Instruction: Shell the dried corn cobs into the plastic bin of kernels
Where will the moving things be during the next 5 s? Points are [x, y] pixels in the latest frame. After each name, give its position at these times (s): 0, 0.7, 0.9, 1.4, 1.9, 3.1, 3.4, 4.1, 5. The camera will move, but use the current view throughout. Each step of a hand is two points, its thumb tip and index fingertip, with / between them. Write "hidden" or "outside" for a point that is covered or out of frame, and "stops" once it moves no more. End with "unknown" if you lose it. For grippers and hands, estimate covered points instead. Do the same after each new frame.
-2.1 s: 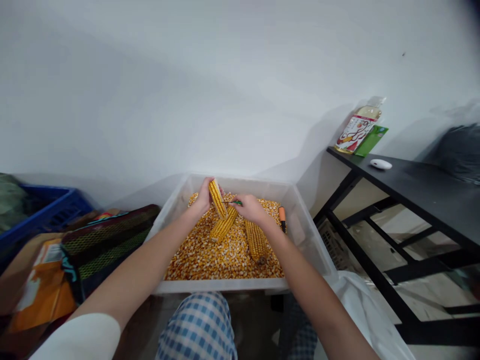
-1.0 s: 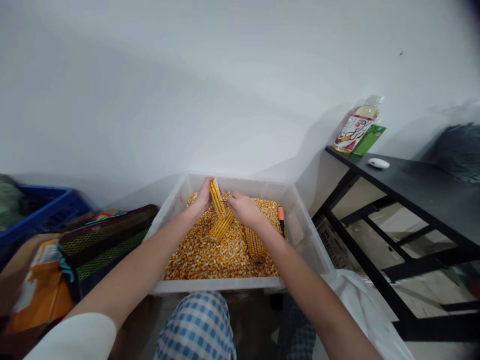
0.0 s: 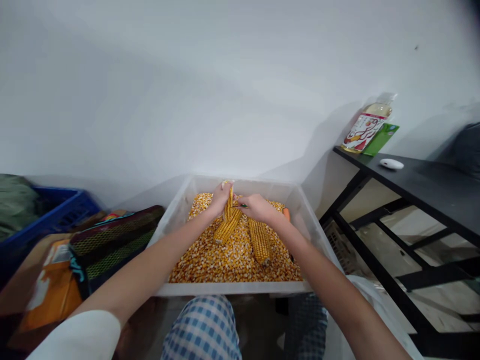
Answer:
thin metal shelling tool: [241, 204] [245, 202] [245, 202] [248, 212] [242, 208] [251, 214] [246, 210] [240, 213] [245, 212]
right hand: [241, 208]/[239, 210] [245, 208]/[241, 210] [246, 209]/[243, 211] [246, 220]/[244, 221] [240, 210]/[241, 211] [246, 223]/[245, 223] [243, 214]/[241, 215] stops

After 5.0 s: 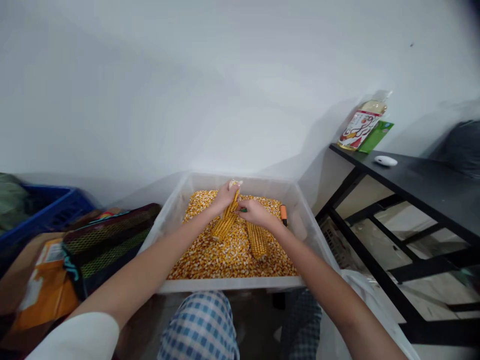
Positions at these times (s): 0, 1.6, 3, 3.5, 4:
partly shelled corn cob: [233, 201] hidden [229, 200] [219, 199] [222, 199]
thin metal shelling tool: [242, 209] [230, 212] [246, 196] [238, 218] [235, 218]
right hand: [240, 213]/[238, 215] [234, 218]/[232, 218] [240, 197]/[241, 205] [235, 220]/[241, 222] [233, 220]/[237, 223]

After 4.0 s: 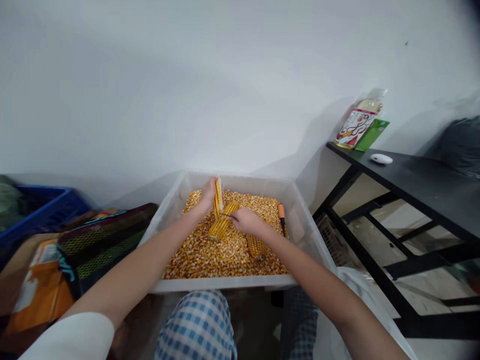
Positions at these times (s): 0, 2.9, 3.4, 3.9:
thin metal shelling tool: [232, 217] [240, 199] [233, 204] [232, 206]
right hand: [230, 219]/[234, 222] [238, 202]/[240, 209] [234, 209]/[234, 210] [232, 210]/[235, 213]

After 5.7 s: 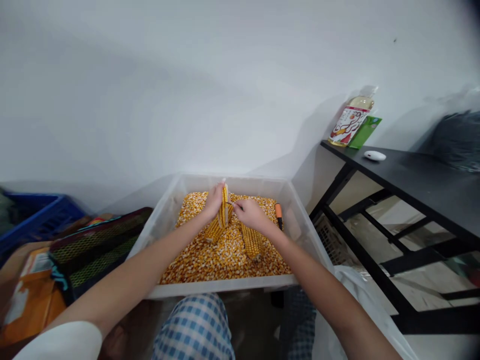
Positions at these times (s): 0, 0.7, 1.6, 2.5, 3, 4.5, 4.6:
thin metal shelling tool: [234, 203] [244, 205] [242, 201] [241, 200] [237, 202] [237, 194] [239, 193]
right hand: [234, 206]/[235, 216] [241, 210]/[242, 217] [238, 202]/[239, 210] [239, 203]/[241, 212] [238, 206]/[239, 214] [231, 198]/[234, 205] [235, 194]/[237, 203]

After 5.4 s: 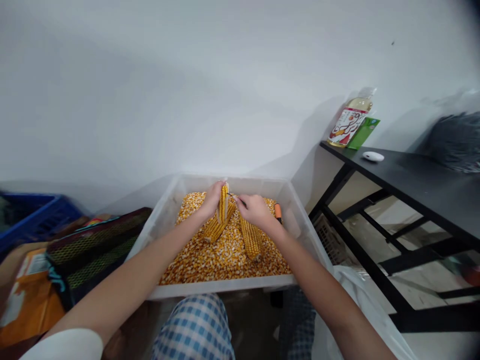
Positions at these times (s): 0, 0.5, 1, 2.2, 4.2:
thin metal shelling tool: [235, 196] [243, 199] [250, 202] [245, 194] [237, 191]
right hand: [237, 201]/[238, 207] [242, 203]/[245, 212] [245, 206]/[249, 215] [246, 196]/[248, 206] [239, 193]/[239, 204]

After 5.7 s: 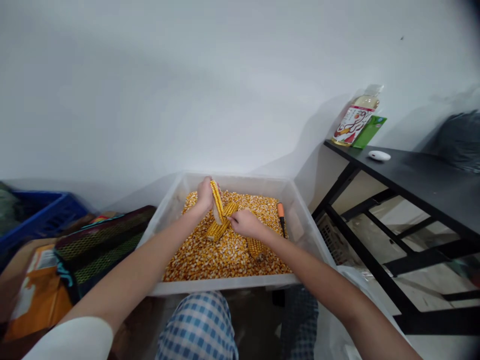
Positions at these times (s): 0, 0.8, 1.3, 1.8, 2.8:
partly shelled corn cob: [217, 202] [238, 208] [232, 206] [219, 201] [217, 201]
left hand: [209, 175]/[216, 183] [243, 188]/[239, 199] [234, 184]/[235, 194] [214, 179]/[218, 185] [216, 176]/[219, 184]

